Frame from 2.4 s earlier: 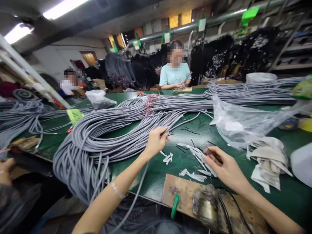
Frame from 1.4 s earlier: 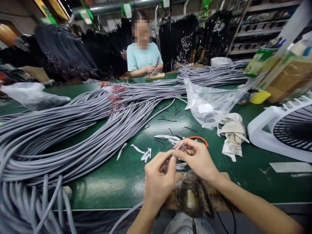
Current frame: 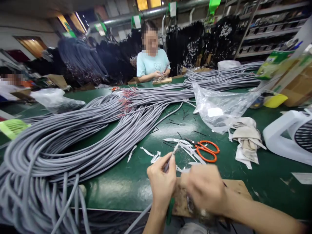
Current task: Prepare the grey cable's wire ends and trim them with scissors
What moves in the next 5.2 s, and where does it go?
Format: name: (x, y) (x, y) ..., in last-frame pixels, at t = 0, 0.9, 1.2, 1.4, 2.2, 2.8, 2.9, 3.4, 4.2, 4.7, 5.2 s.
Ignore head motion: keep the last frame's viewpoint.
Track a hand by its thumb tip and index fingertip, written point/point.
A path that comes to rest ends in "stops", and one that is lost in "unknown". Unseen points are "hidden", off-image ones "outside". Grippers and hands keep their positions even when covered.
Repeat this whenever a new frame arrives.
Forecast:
grey cable with stripped end: (168, 164) (176, 169) (169, 168) (171, 169) (172, 168) (181, 166) (181, 165) (176, 162) stops
left hand: (174, 160)/(175, 157) (180, 165)/(183, 162) (176, 161)/(179, 162) (177, 163)/(181, 164) (180, 165)/(180, 159) (182, 163)/(185, 172) (181, 163)/(185, 171) (177, 160)/(182, 159) stops

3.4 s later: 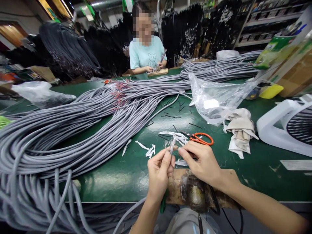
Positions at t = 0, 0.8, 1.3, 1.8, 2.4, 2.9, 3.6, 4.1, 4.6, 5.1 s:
grey cable with stripped end: (170, 153) (171, 155) (168, 154) (169, 154) (168, 155) (164, 153) (172, 157) (174, 159) (178, 166) (174, 160)
left hand: (170, 151)/(176, 150) (171, 152)/(178, 150) (168, 153)/(175, 150) (170, 153)/(176, 149) (170, 154)/(177, 149) (170, 152)/(174, 148) (180, 153)/(177, 152) (177, 153)/(180, 167) (182, 152)/(183, 153) (177, 145)/(177, 154)
right hand: (181, 151)/(181, 158) (179, 153)/(182, 162) (178, 150)/(180, 160) (179, 151)/(182, 160) (180, 151)/(183, 161) (181, 166)/(184, 173) (180, 152)/(177, 154) (184, 144)/(175, 141) (184, 147)/(182, 150) (183, 149)/(181, 150)

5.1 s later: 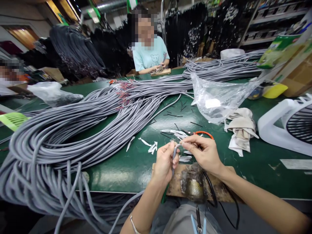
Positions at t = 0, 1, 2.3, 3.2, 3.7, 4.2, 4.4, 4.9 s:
grey cable with stripped end: (174, 155) (176, 151) (174, 151) (178, 155) (175, 158) (176, 156) (181, 157) (170, 158)
thin dark pick: hidden (192, 152) (190, 150) (198, 148) (197, 150) (201, 159) (198, 149) (196, 150)
left hand: (177, 141)/(177, 150) (181, 153)/(179, 143) (176, 152)/(165, 141) (180, 157)/(184, 156) (179, 156)/(184, 159) (178, 156)/(182, 156) (180, 163)/(187, 157) (175, 156)/(178, 152)
right hand: (182, 144)/(181, 146) (181, 151)/(181, 155) (182, 145)/(180, 148) (184, 145)/(184, 150) (185, 147)/(185, 151) (186, 152)/(188, 158) (183, 147)/(192, 157) (181, 151)/(178, 143)

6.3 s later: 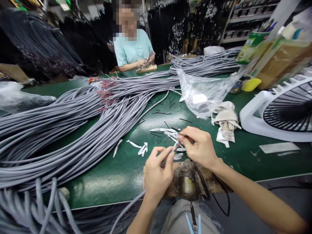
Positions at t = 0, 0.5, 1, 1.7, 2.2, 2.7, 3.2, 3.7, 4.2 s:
grey cable with stripped end: (170, 155) (160, 153) (158, 154) (156, 153) (157, 155) (160, 155) (157, 151) (155, 156) (154, 158)
orange-handled scissors: (187, 133) (186, 135) (184, 144) (180, 147) (180, 150) (176, 140) (178, 147) (174, 148) (176, 160)
left hand: (172, 154)/(175, 149) (161, 153)/(159, 143) (162, 155)/(161, 147) (160, 154)/(159, 149) (163, 155)/(161, 153) (166, 156)/(162, 154) (160, 149)/(164, 145) (157, 157)/(155, 156) (159, 159)/(160, 167)
right hand: (179, 135)/(178, 141) (194, 136)/(190, 135) (176, 147)/(182, 140) (180, 147)/(178, 144) (182, 147)/(181, 149) (165, 148)/(172, 145) (164, 153)/(173, 153) (167, 153)/(177, 151) (181, 154)/(180, 157)

